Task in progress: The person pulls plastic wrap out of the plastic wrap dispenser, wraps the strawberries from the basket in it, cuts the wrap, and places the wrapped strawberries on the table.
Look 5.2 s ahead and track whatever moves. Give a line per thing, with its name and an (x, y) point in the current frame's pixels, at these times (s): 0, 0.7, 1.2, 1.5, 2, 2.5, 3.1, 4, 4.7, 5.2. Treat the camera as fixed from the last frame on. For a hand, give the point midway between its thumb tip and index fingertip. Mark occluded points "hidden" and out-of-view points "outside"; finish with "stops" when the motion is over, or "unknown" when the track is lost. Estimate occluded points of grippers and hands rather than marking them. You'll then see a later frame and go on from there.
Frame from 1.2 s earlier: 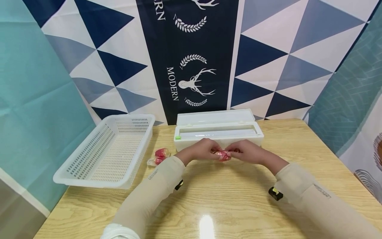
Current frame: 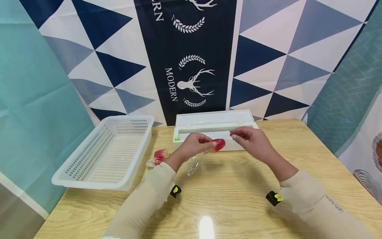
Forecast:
plastic-wrapped strawberry: (218, 145) (228, 145) (227, 148) (229, 145) (231, 144) (233, 142) (224, 143) (222, 146) (216, 148) (217, 149)
left hand: (222, 145) (226, 142) (224, 143) (224, 143) (217, 144) (207, 140) (214, 137) (223, 145) (218, 146) (219, 147)
right hand: (238, 135) (233, 145) (233, 147) (234, 145) (238, 143) (241, 140) (233, 141) (230, 143) (229, 146) (232, 147)

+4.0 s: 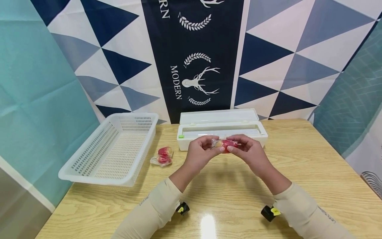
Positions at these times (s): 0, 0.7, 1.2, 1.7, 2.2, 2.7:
plastic-wrapped strawberry: (226, 145) (221, 146) (222, 147) (221, 152) (213, 155) hidden
left hand: (228, 143) (223, 144) (224, 145) (223, 151) (217, 155) unknown
right hand: (235, 142) (233, 145) (237, 146) (235, 149) (233, 152) unknown

